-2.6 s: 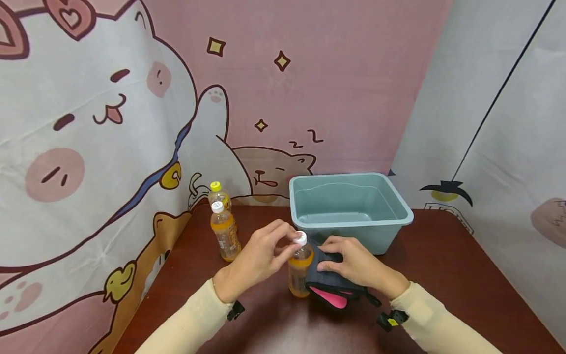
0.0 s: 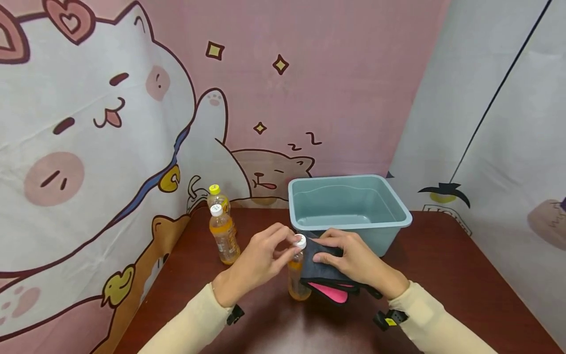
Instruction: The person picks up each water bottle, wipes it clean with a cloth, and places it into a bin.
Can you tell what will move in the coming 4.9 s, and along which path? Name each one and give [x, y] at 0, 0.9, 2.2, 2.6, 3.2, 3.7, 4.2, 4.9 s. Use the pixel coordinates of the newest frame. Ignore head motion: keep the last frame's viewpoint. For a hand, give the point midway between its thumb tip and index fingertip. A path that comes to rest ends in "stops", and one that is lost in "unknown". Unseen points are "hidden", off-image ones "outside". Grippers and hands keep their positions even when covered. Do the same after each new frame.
dark gray and pink cloth: [330, 270] [334, 285] [335, 298] [334, 283] [329, 271] [339, 266] [344, 265] [330, 268]
right hand: [318, 251] [320, 269] [319, 280] [319, 264] [317, 250] [329, 247] [336, 245] [316, 248]

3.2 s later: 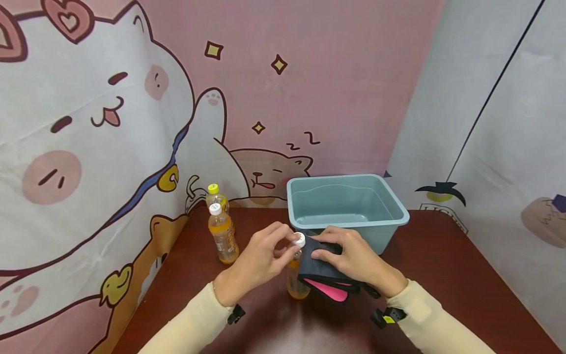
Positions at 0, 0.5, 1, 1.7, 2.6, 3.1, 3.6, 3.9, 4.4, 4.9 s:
dark gray and pink cloth: [327, 268] [337, 264] [343, 263] [329, 266] [332, 276] [334, 289] [335, 299] [335, 299] [332, 291] [331, 273]
right hand: [315, 248] [328, 245] [335, 244] [315, 246] [319, 258] [320, 274] [320, 289] [319, 288] [318, 275] [318, 254]

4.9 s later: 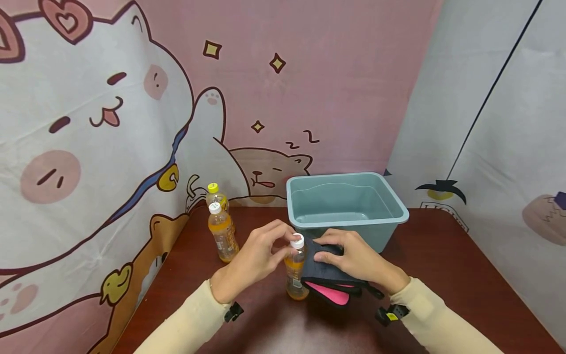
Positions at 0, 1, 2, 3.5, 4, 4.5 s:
dark gray and pink cloth: [330, 271] [329, 271] [333, 293] [333, 275] [326, 266] [327, 270]
right hand: [317, 252] [316, 254] [318, 280] [318, 257] [312, 248] [315, 252]

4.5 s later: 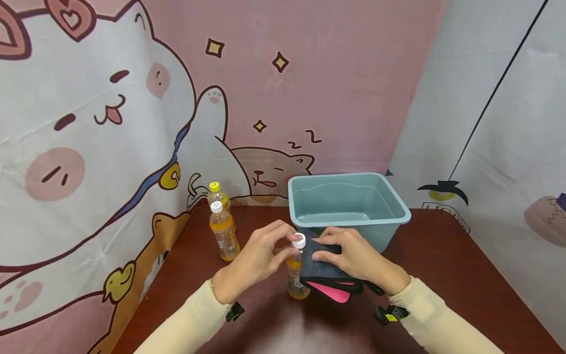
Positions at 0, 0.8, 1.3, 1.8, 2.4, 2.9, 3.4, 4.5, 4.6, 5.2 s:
dark gray and pink cloth: [329, 269] [334, 283] [336, 293] [336, 298] [335, 296] [333, 284] [329, 269] [338, 262] [338, 261] [332, 264]
right hand: [316, 252] [320, 267] [319, 279] [321, 287] [319, 281] [319, 268] [317, 250] [329, 243] [329, 242] [319, 246]

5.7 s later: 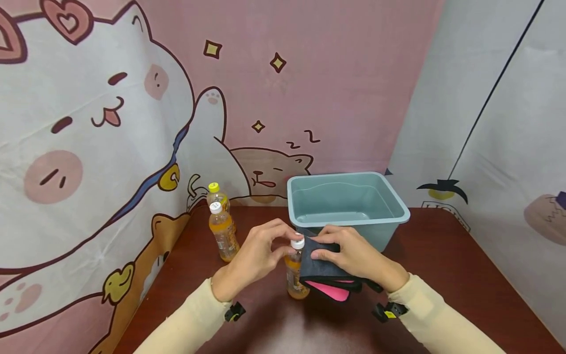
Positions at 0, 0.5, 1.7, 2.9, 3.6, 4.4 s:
dark gray and pink cloth: [329, 267] [331, 274] [333, 297] [331, 284] [326, 268] [328, 272]
right hand: [315, 251] [317, 255] [320, 285] [316, 264] [313, 248] [316, 255]

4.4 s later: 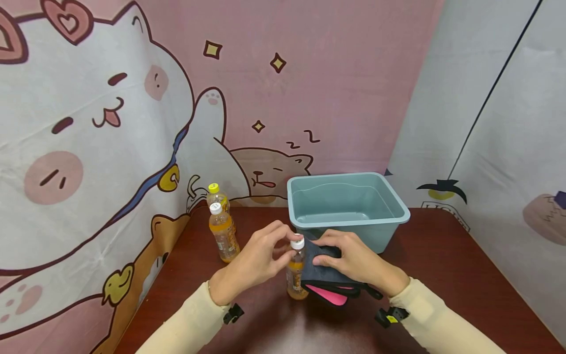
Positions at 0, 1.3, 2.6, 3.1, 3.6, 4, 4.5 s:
dark gray and pink cloth: [329, 272] [333, 297] [333, 276] [327, 267] [328, 270] [331, 274] [335, 288]
right hand: [316, 255] [318, 287] [317, 256] [312, 248] [315, 251] [317, 256] [317, 274]

